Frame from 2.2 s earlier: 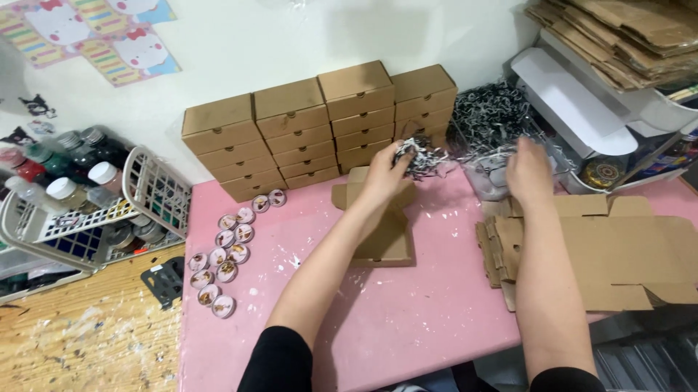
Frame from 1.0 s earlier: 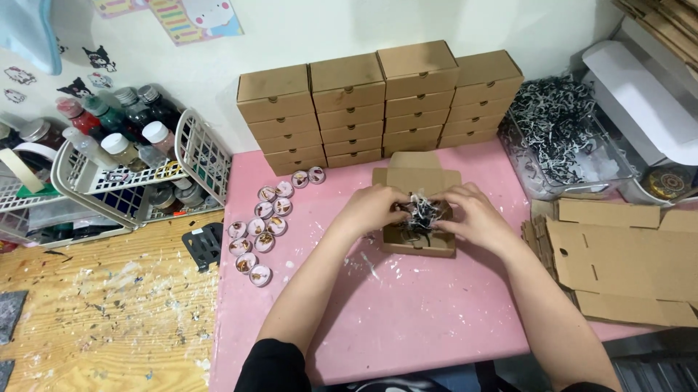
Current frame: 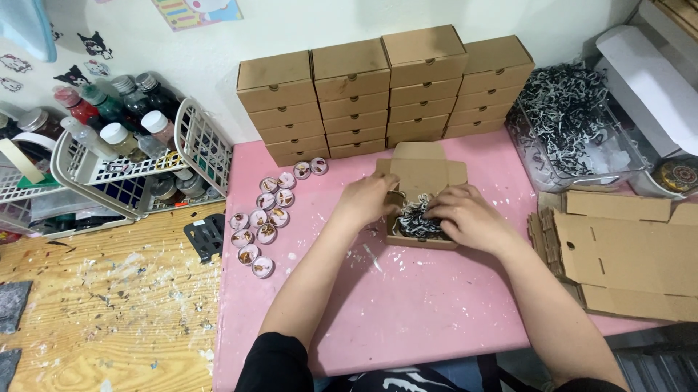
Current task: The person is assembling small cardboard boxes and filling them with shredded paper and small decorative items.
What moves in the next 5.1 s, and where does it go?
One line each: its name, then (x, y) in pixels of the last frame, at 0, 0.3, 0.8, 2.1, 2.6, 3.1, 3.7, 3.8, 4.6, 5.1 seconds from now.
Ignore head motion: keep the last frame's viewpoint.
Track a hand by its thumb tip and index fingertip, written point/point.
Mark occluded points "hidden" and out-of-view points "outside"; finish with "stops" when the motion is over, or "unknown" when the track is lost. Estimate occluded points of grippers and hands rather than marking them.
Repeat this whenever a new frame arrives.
bunch of black and white shredded paper: (419, 220) (419, 221) (426, 223) (436, 218) (437, 217) (435, 215) (413, 224) stops
small clear plastic bag: hidden hidden hidden hidden hidden (557, 153) (471, 134) (435, 165) (408, 186) (407, 179)
left hand: (391, 206)/(398, 180) (388, 196)/(390, 191) (417, 219)/(422, 196) (418, 225)/(424, 214) (424, 221)/(427, 205) (423, 224)/(425, 207) (437, 193)/(418, 143) (434, 182)/(406, 121) (404, 182)/(404, 162) (403, 178)/(394, 164)
right hand: (443, 223)/(432, 218) (441, 223)/(434, 222) (448, 216)/(432, 217) (560, 145)/(555, 136) (549, 161)/(561, 154) (547, 150)/(572, 146) (494, 143)/(490, 140) (461, 165)/(457, 160) (421, 193)/(431, 164) (422, 188)/(427, 165)

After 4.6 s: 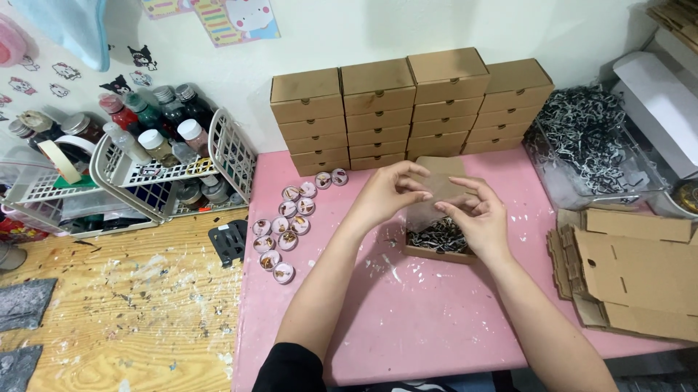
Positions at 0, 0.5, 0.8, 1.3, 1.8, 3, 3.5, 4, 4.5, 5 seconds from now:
small clear plastic bag: (431, 200) (431, 193) (432, 192) (423, 228) (425, 204) (325, 146) (327, 149) (352, 166) (415, 241) (430, 250)
round pink decorative badge: (339, 176) (339, 176) (339, 176) (339, 176) (339, 176) (344, 184) (350, 214) (393, 211) (453, 195) (438, 213)
left hand: (428, 197)/(428, 177) (427, 192)/(418, 178) (429, 197)/(419, 180) (435, 209)/(434, 197) (407, 190)/(405, 186) (321, 156)/(312, 155) (318, 156)/(309, 157) (332, 169)/(329, 171) (407, 226)/(407, 220) (425, 236)/(431, 232)
right hand: (443, 207)/(453, 180) (445, 203)/(451, 181) (455, 201)/(456, 189) (446, 212)/(442, 203) (431, 240)/(426, 237) (344, 194)/(360, 179) (355, 228)/(355, 204) (404, 227)/(396, 200) (464, 209)/(462, 182) (452, 216)/(442, 199)

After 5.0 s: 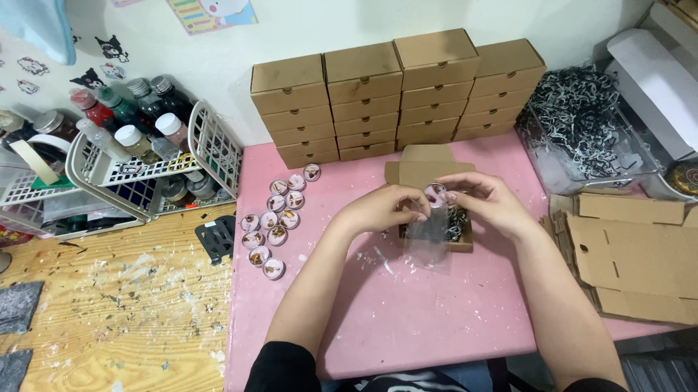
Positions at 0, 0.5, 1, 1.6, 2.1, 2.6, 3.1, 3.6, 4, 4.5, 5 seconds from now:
small brown cardboard box: (433, 219) (433, 219) (433, 219) (433, 219) (433, 219) (426, 215) (424, 211) (420, 206) (417, 203) stops
small clear plastic bag: (428, 233) (427, 235) (432, 192) (435, 187) (430, 216) (417, 210) (417, 210) (417, 210) (417, 210) (417, 210) hidden
round pink decorative badge: (435, 195) (426, 232) (436, 205) (455, 192) (440, 214) (426, 211) (426, 211) (426, 211) (426, 211) (426, 211) hidden
left hand: (422, 219)/(428, 215) (424, 214)/(427, 207) (418, 182)/(413, 178) (406, 181)/(402, 167) (411, 227)/(413, 185) (410, 250)/(390, 182) (412, 250)/(394, 191) (411, 244)/(372, 183) (404, 236)/(377, 183) (407, 233)/(378, 183) (403, 221)/(376, 182)
right hand: (449, 198)/(439, 181) (445, 202)/(430, 204) (447, 201)/(441, 189) (461, 186)/(459, 165) (442, 207)/(434, 193) (456, 198)/(457, 196) (452, 201)/(459, 191) (446, 205)/(448, 189) (423, 227)/(453, 170) (465, 185)/(449, 171) (432, 216)/(427, 183)

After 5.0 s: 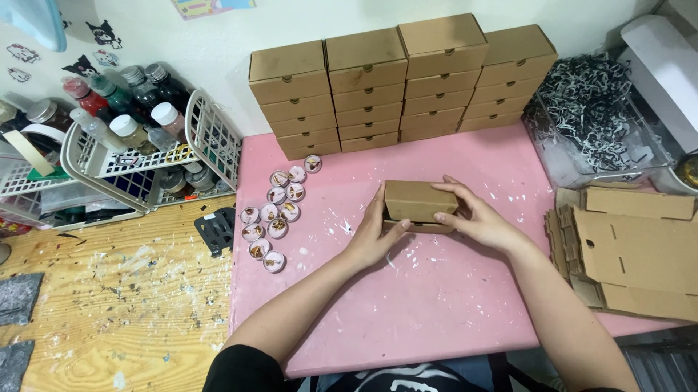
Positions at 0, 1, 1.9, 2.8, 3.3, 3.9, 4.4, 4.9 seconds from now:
small brown cardboard box: (420, 206) (417, 206) (419, 187) (541, 45) (513, 38) (515, 26) stops
small brown cardboard box: (643, 252) (643, 252) (643, 252) (643, 252) (643, 252) (689, 240) (652, 214) (437, 190)
left hand: (408, 222)/(380, 182) (394, 216)/(382, 186) (400, 218)/(375, 173) (417, 128)/(406, 81) (423, 116)/(415, 71) (541, 244)/(551, 211) (553, 226)/(566, 225) (392, 242)/(387, 163)
right hand: (437, 218)/(432, 184) (437, 213)/(458, 166) (456, 189)/(454, 177) (590, 46)/(577, 52) (528, 36)/(554, 32) (561, 201)/(585, 202) (583, 185)/(590, 183) (407, 256)/(403, 248)

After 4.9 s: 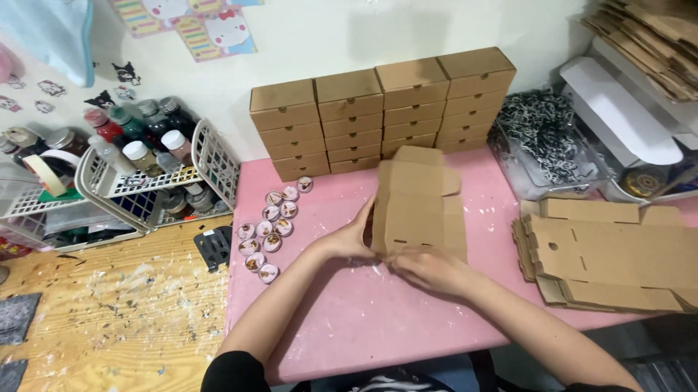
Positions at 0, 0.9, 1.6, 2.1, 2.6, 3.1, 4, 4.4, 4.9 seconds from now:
small brown cardboard box: (418, 209) (407, 228) (409, 236) (412, 235) (412, 228) (409, 227) (410, 229) (415, 227) (415, 225)
left hand: (382, 262)/(375, 188) (389, 255)/(376, 208) (391, 294)/(395, 222) (381, 309)/(393, 220) (398, 261)/(395, 218) (397, 259)/(388, 250) (397, 265)/(387, 256) (397, 260)/(399, 239) (394, 257)/(401, 243)
right hand: (396, 274)/(392, 267) (475, 249)/(457, 214) (415, 267)/(414, 212) (418, 262)/(419, 215) (444, 220)/(418, 214) (425, 234)/(428, 248) (417, 262)/(429, 260) (505, 171)/(539, 132) (555, 183)/(561, 150)

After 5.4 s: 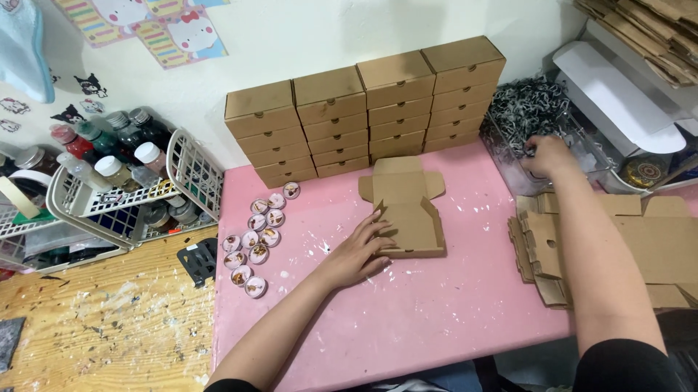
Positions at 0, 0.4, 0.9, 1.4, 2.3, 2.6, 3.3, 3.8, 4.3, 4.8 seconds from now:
bunch of black and white shredded paper: hidden (565, 127) (546, 141) (533, 136) (527, 146) (498, 148) (392, 180) (409, 205) (407, 229) (408, 226)
left hand: (388, 263)/(391, 244) (411, 245)/(417, 224) (544, 177)/(546, 116) (516, 147)/(523, 131) (507, 152)/(515, 151) (488, 144)/(484, 155) (396, 186)/(397, 194) (407, 219)/(406, 197) (389, 221)/(393, 205) (385, 235)/(366, 216)
right hand: (525, 164)/(527, 145) (557, 135)/(561, 123) (533, 154)/(544, 137) (539, 150)/(540, 124) (534, 157)/(539, 127) (525, 158)/(525, 150) (557, 139)/(562, 113) (427, 204)/(416, 195) (423, 219)/(412, 209) (433, 219)/(424, 218)

